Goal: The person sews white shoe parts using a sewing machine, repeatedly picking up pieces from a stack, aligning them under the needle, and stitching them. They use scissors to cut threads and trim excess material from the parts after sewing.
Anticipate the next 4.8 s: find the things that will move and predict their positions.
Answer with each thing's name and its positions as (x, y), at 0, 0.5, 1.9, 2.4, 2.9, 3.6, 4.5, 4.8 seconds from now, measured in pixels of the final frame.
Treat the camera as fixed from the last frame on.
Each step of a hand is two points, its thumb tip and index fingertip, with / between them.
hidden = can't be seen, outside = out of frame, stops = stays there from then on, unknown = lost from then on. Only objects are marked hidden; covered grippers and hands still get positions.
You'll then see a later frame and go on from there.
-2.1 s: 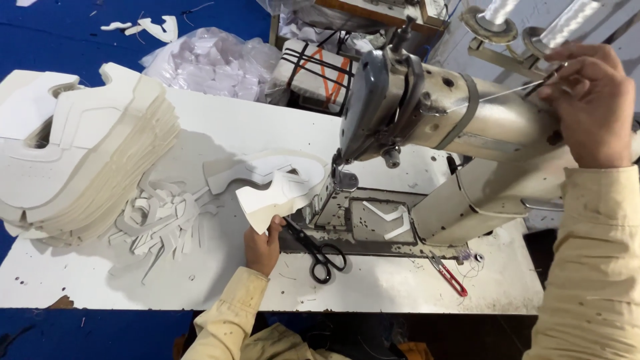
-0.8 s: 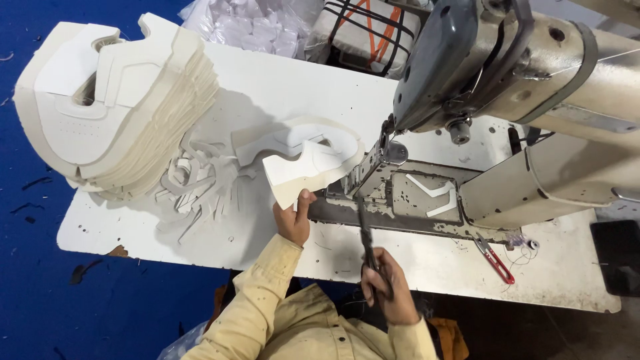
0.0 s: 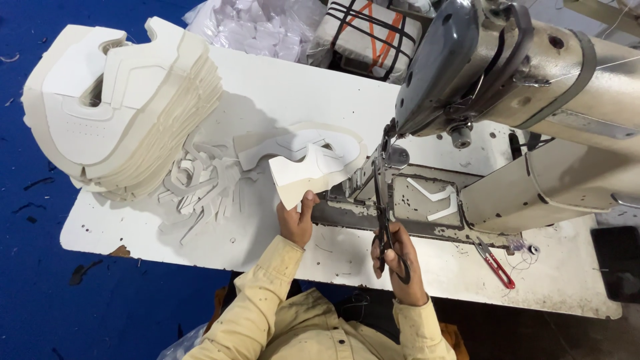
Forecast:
black scissors: (384, 222) (364, 234) (419, 214) stops
white shoe upper: (308, 160) (311, 155) (343, 135) stops
white shoe upper: (103, 97) (103, 97) (103, 97) (103, 97) (103, 97) (112, 78) (367, 213) (360, 215)
left hand: (310, 191)/(312, 193) (316, 188)/(318, 186) (347, 241)/(349, 241) (347, 241)/(348, 242) (345, 241)/(346, 241) (128, 80)/(48, 66) (337, 233)/(337, 219) (292, 209)/(294, 199)
right hand: (391, 250)/(380, 232) (356, 261)/(371, 244) (403, 143)/(409, 137) (399, 146)/(404, 141) (443, 147)/(445, 145) (388, 238)/(382, 234) (413, 255)/(438, 232) (353, 245)/(364, 223)

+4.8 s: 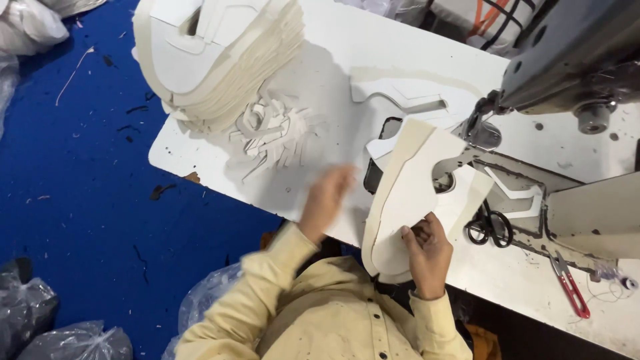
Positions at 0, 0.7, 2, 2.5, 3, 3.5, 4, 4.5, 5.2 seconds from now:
white shoe upper: (420, 198) (415, 199) (425, 198) (422, 201) (411, 199) (426, 181) (432, 207) (429, 166) (441, 149)
small white angled strip: hidden (312, 156) (408, 213) (410, 201) (397, 202) (412, 197) (424, 203) (428, 151) (434, 129)
left hand: (348, 178)/(352, 168) (325, 168)/(322, 167) (415, 210)/(415, 199) (391, 187)/(381, 175) (397, 188)/(397, 183) (411, 178)/(412, 162) (447, 195)/(440, 174) (459, 146)/(460, 122) (467, 128)/(480, 114)
right hand: (404, 228)/(421, 209) (405, 224)/(417, 205) (412, 225)/(427, 196) (410, 232)/(428, 202) (400, 234)/(418, 208) (402, 229)/(427, 207) (520, 137)/(527, 120) (532, 126)/(535, 112) (496, 151)/(494, 133)

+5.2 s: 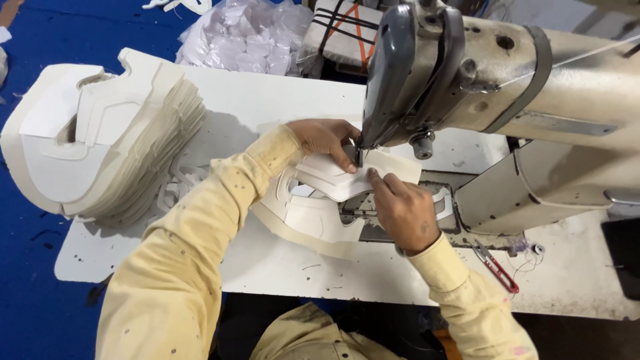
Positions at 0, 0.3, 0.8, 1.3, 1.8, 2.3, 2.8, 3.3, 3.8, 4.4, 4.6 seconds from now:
white shoe upper: (335, 195) (333, 196) (331, 198) (343, 215) (343, 215) (337, 213) (338, 203) (385, 195) (382, 195) (381, 190) (381, 189)
small white angled strip: (328, 178) (328, 176) (333, 177) (343, 194) hidden hidden hidden hidden hidden hidden hidden
left hand: (353, 171)/(367, 153) (350, 173)/(363, 154) (354, 168)/(352, 148) (353, 174)/(336, 148) (359, 184)/(344, 170) (356, 183)/(345, 159) (352, 167)/(343, 145) (356, 179)/(336, 160) (358, 183)/(346, 166) (361, 179)/(347, 157) (360, 179)/(347, 155)
right hand: (378, 187)/(371, 173) (377, 189)/(369, 169) (388, 190)/(375, 153) (390, 195)/(390, 174) (371, 190)/(359, 202) (366, 187)/(355, 203) (368, 175)/(351, 196) (420, 233)/(427, 203) (403, 233)/(426, 196) (405, 223)/(420, 189) (401, 226)/(418, 187)

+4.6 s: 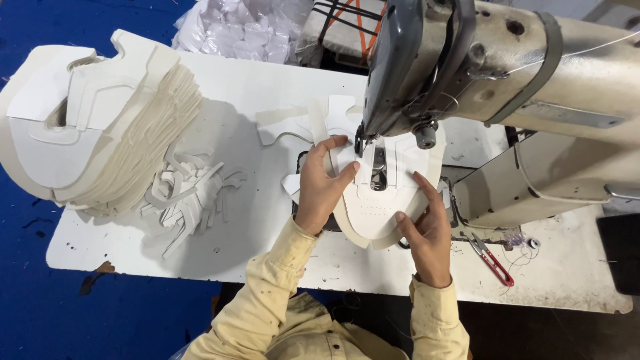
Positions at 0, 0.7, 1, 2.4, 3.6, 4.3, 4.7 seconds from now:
black scissors: (404, 242) (404, 242) (404, 242) (402, 226) (332, 243) (344, 247) (344, 247)
white shoe upper: (378, 176) (376, 175) (377, 163) (340, 163) (346, 159) (358, 175) (359, 167)
left hand: (357, 166)/(344, 141) (356, 177)/(347, 149) (357, 163)/(345, 131) (293, 193)/(297, 189) (330, 143)/(321, 130) (354, 190)/(352, 173) (356, 171)/(356, 155)
right hand: (397, 214)/(415, 175) (392, 220)/(407, 184) (393, 205)/(410, 167) (409, 243)/(421, 219) (353, 255)/(355, 230) (386, 208)/(380, 203) (389, 188)/(382, 185)

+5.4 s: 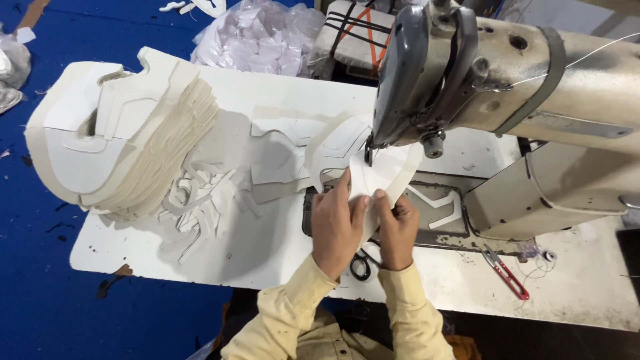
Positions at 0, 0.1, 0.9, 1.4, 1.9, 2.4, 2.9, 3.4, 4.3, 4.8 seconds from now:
white shoe upper: (368, 170) (366, 167) (375, 167) (350, 159) (324, 164) stops
white shoe upper: (103, 124) (103, 124) (103, 124) (103, 124) (116, 124) (93, 107) (293, 258) (442, 271) (371, 251) (363, 241)
small white angled strip: hidden hidden hidden hidden hidden hidden hidden hidden (195, 197) (320, 257)
left hand: (365, 195)/(348, 166) (365, 193)/(348, 164) (358, 149)/(365, 136) (280, 190)/(268, 174) (100, 127)/(29, 127) (70, 112)/outside (270, 265)/(270, 236) (385, 295)/(389, 271) (202, 200)/(201, 194) (315, 259)/(320, 246)
right hand: (380, 191)/(372, 193) (382, 189)/(374, 195) (377, 176)/(397, 157) (398, 169)/(399, 151) (420, 214)/(415, 185) (368, 255)/(341, 254) (369, 284)/(364, 248) (453, 288)/(468, 268) (373, 277)/(382, 258) (367, 272)/(372, 244)

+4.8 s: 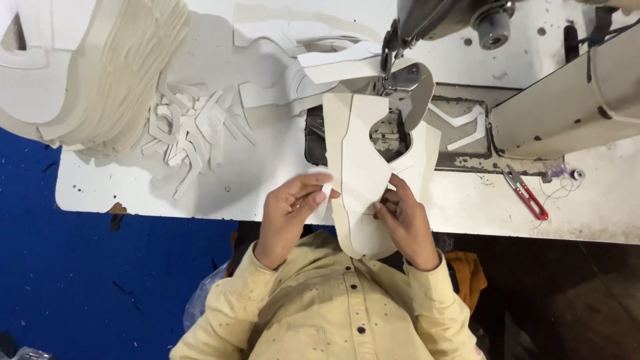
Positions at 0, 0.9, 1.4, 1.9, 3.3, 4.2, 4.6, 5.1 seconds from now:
white shoe upper: (375, 172) (376, 180) (375, 180) (375, 179) (377, 174) (359, 102) (347, 106) (357, 121)
small white angled strip: (326, 190) (366, 204) (366, 200) (361, 202) (365, 186) (348, 96) (350, 87) (368, 89)
left hand: (320, 192)/(326, 177) (366, 199)/(362, 192) (367, 195)/(363, 189) (366, 195)/(361, 186) (375, 167)/(368, 149) (376, 83)/(384, 47) (369, 76)/(375, 46) (376, 91)/(366, 68)
right hand: (378, 206)/(385, 176) (377, 207)/(382, 175) (374, 212)/(380, 173) (367, 218)/(380, 173) (382, 203)/(384, 187) (366, 113)/(355, 123) (364, 103)/(355, 116) (389, 99)/(381, 112)

